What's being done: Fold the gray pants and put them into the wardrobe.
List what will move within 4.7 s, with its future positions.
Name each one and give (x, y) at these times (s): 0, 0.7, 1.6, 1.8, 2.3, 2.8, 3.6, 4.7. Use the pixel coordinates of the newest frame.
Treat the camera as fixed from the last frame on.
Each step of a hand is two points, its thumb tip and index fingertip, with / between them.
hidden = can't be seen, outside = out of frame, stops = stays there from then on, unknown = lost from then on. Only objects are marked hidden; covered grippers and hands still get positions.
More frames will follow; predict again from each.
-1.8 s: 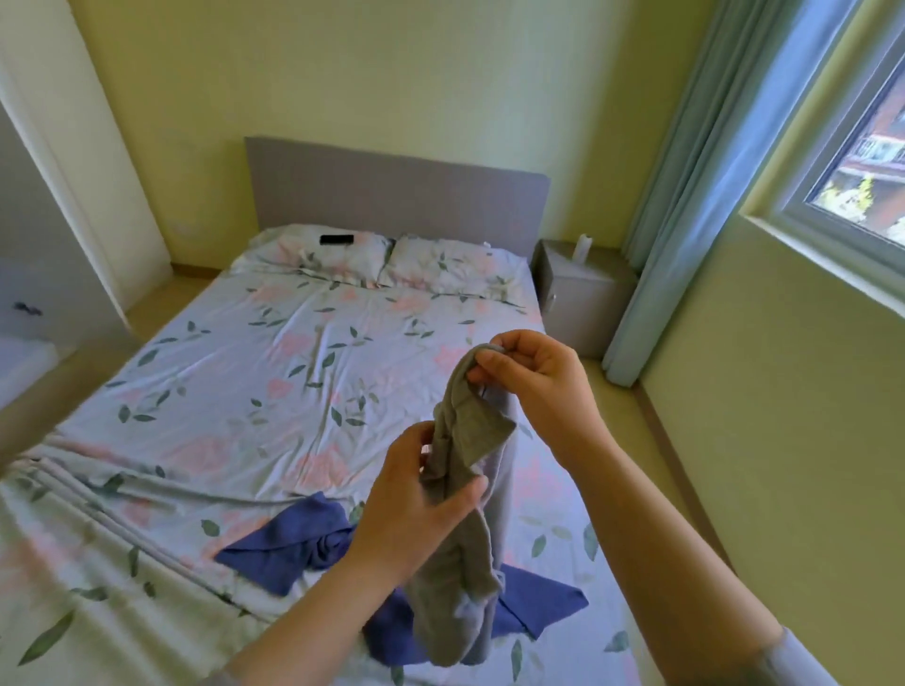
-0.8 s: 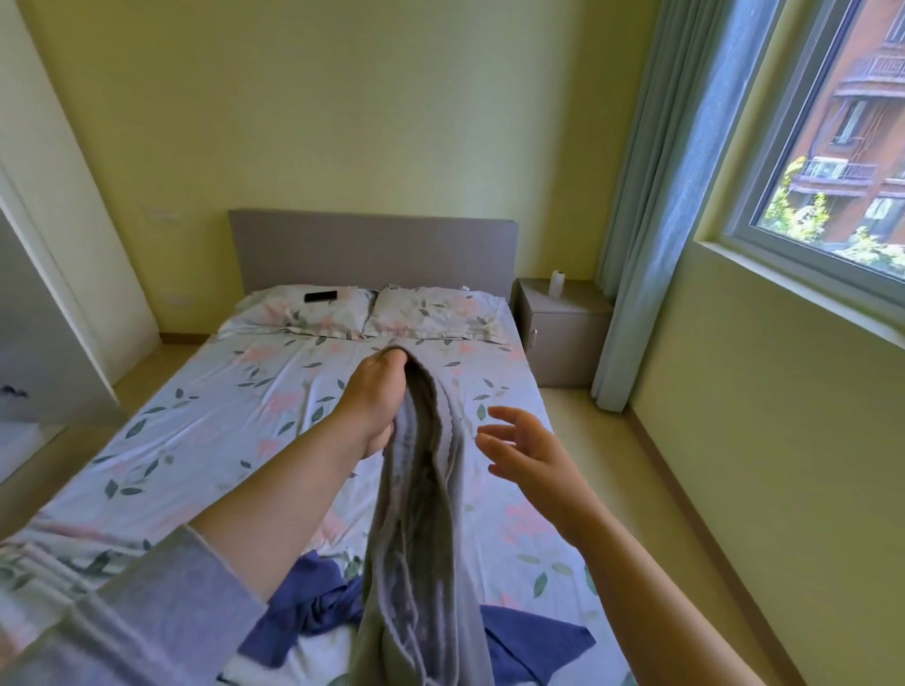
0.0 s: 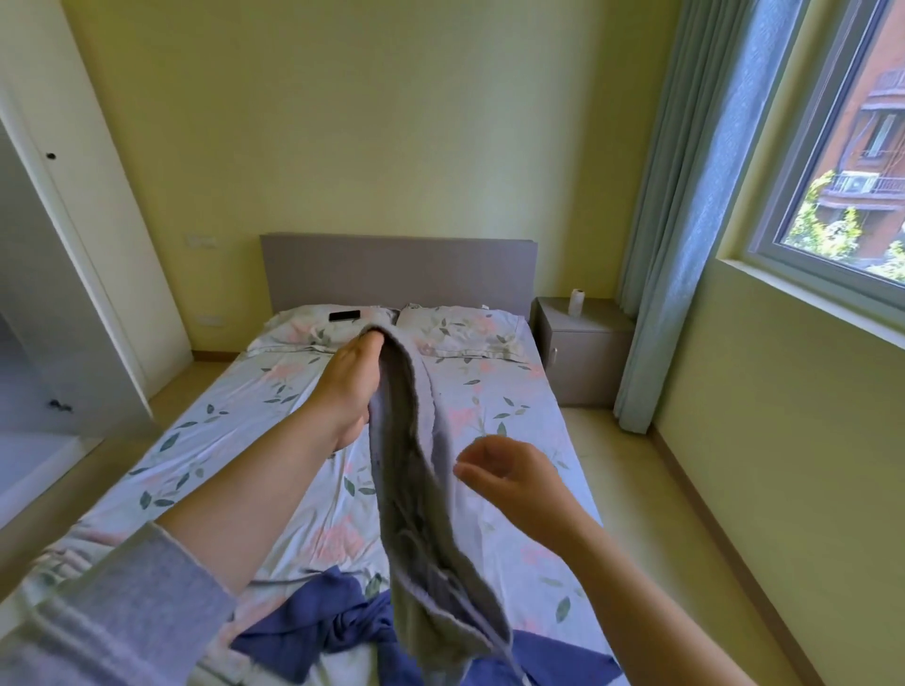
gray pants: (431, 523) (427, 561) (517, 509) (540, 495) (533, 549) (474, 549) (450, 454) (548, 516)
left hand: (379, 330)/(401, 339) (440, 372)/(435, 412) (499, 519)/(488, 486) (522, 513)/(497, 517) (488, 434)/(498, 451) (479, 367)/(491, 358) (451, 274)/(448, 298) (507, 382)/(496, 399)
right hand: (459, 466)/(461, 467) (452, 397)/(453, 382) (525, 287)/(528, 305) (555, 265)/(552, 281) (641, 306)/(635, 311) (547, 414)/(540, 394) (519, 375)/(544, 398) (651, 327)/(623, 325)

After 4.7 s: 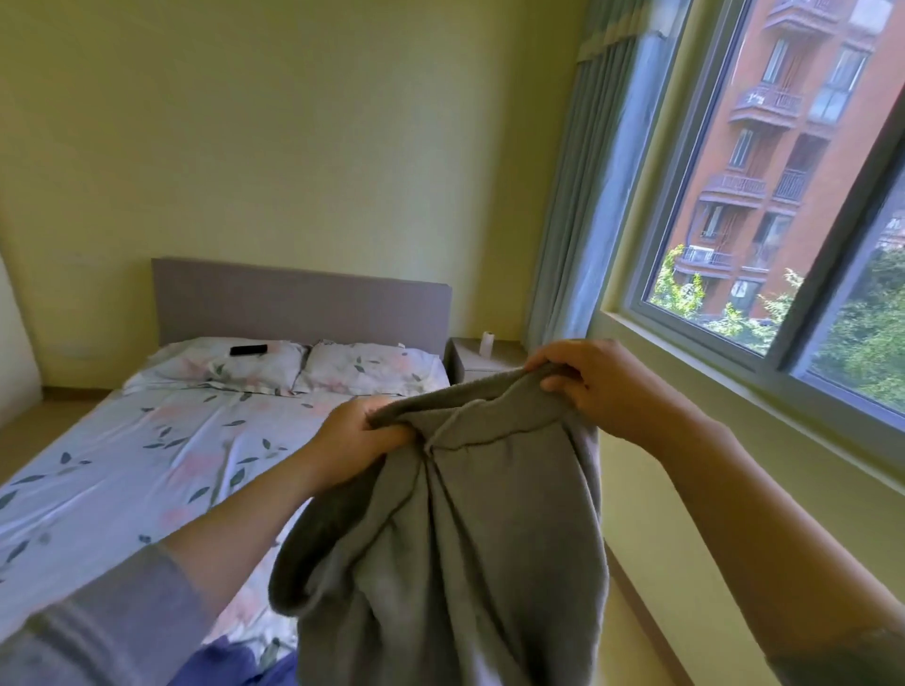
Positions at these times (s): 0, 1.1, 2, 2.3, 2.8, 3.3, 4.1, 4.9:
gray pants: (460, 545) (447, 545) (398, 531) (389, 554) (396, 551) (396, 542) (376, 529) (342, 504)
left hand: (424, 421)/(414, 437) (383, 441)/(387, 461) (407, 383)/(430, 423) (394, 442)/(400, 438) (428, 473)/(432, 427) (412, 428)/(412, 408) (371, 389)/(389, 368) (343, 370)/(354, 359)
right hand: (543, 374)/(522, 372) (585, 405)/(569, 397) (439, 486)/(410, 470) (434, 495)/(396, 489) (427, 465)/(429, 446) (496, 513)/(479, 530) (451, 550)/(432, 599) (345, 611)/(388, 552)

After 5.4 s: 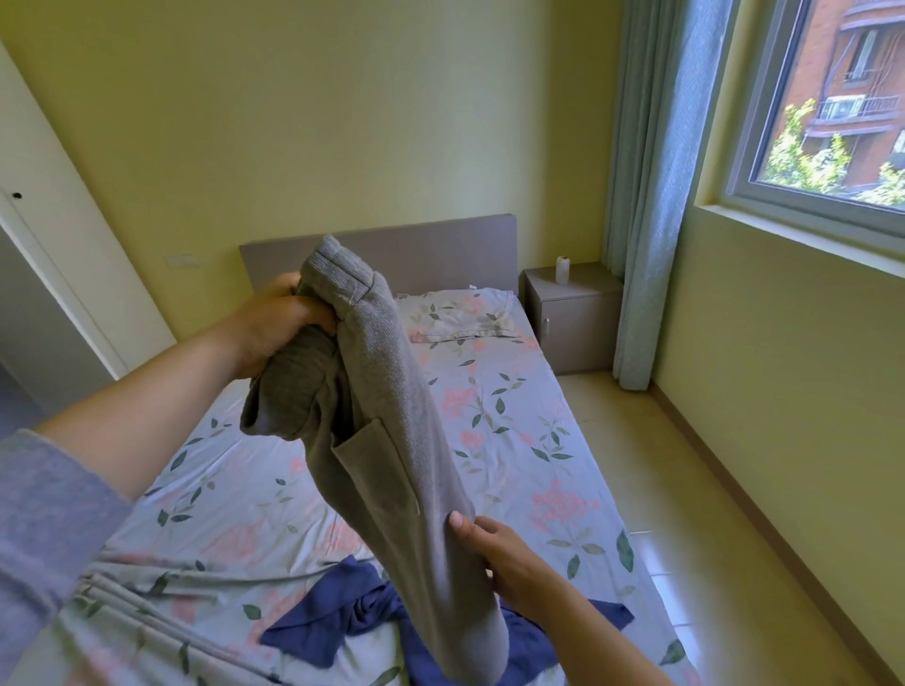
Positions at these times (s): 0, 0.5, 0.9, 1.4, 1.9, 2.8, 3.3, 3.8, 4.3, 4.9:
gray pants: (385, 460) (394, 482) (490, 505) (620, 656) outside outside outside (447, 682) outside outside
left hand: (340, 322)/(353, 313) (304, 381)/(313, 381) (357, 482)/(374, 461) (477, 606)/(495, 593) outside outside outside outside/(398, 674) outside outside
right hand: (446, 506)/(442, 533) (556, 435)/(560, 455) (649, 427)/(640, 448) (788, 589)/(781, 609) (523, 621)/(532, 644) outside/(394, 678) outside outside outside outside

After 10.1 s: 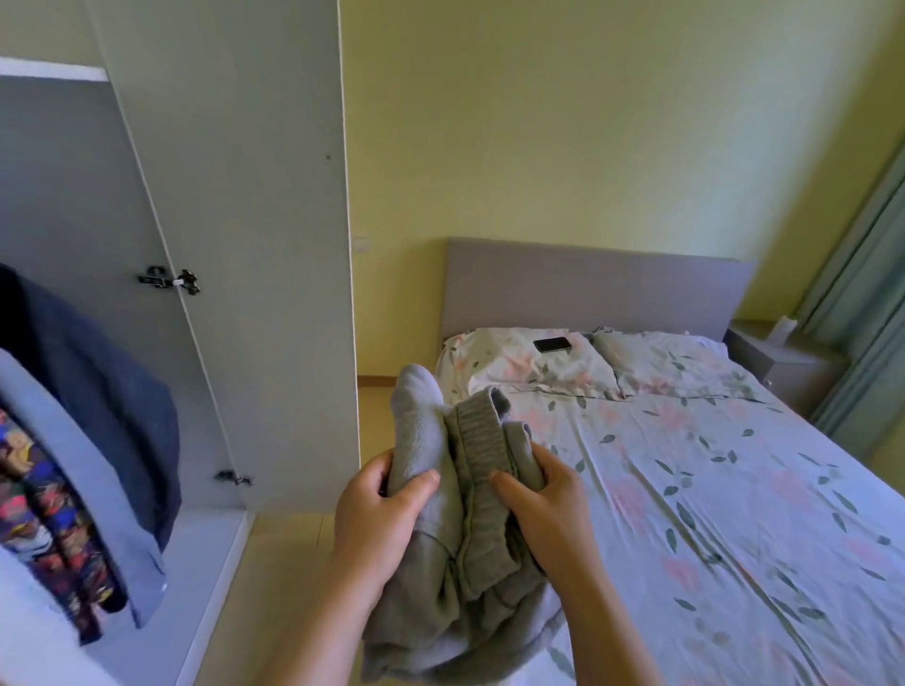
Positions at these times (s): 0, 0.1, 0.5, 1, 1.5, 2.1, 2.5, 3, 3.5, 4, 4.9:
gray pants: (458, 535) (441, 481) (358, 382) (279, 348) (116, 155) outside outside outside outside outside outside
left hand: (431, 473)/(429, 464) (414, 428)/(410, 423) (322, 341)/(318, 336) (238, 302)/(235, 304) (85, 58)/(71, 65) outside outside outside outside outside outside
right hand: (495, 479)/(498, 478) (470, 432)/(477, 434) (372, 333)/(378, 328) (285, 292)/(266, 269) (151, 75)/(122, 26) outside outside outside outside outside outside

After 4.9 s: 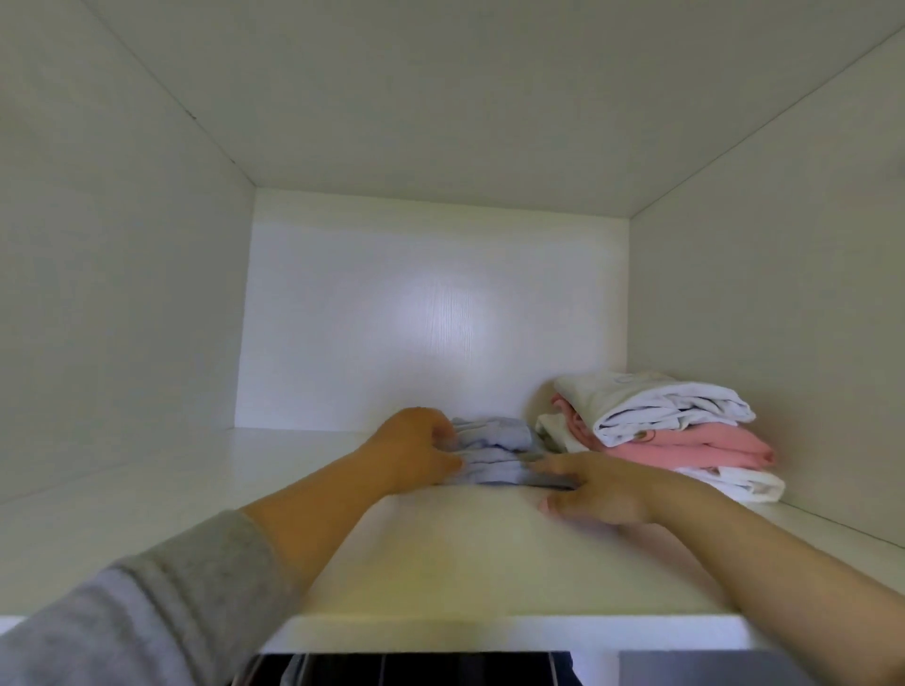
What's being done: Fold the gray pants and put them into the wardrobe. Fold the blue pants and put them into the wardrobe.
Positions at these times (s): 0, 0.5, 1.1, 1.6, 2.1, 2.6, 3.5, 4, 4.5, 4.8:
left hand: (460, 454)/(452, 439) (353, 524)/(346, 485) outside unknown
right hand: (537, 500)/(522, 463) (624, 617)/(611, 540) outside unknown

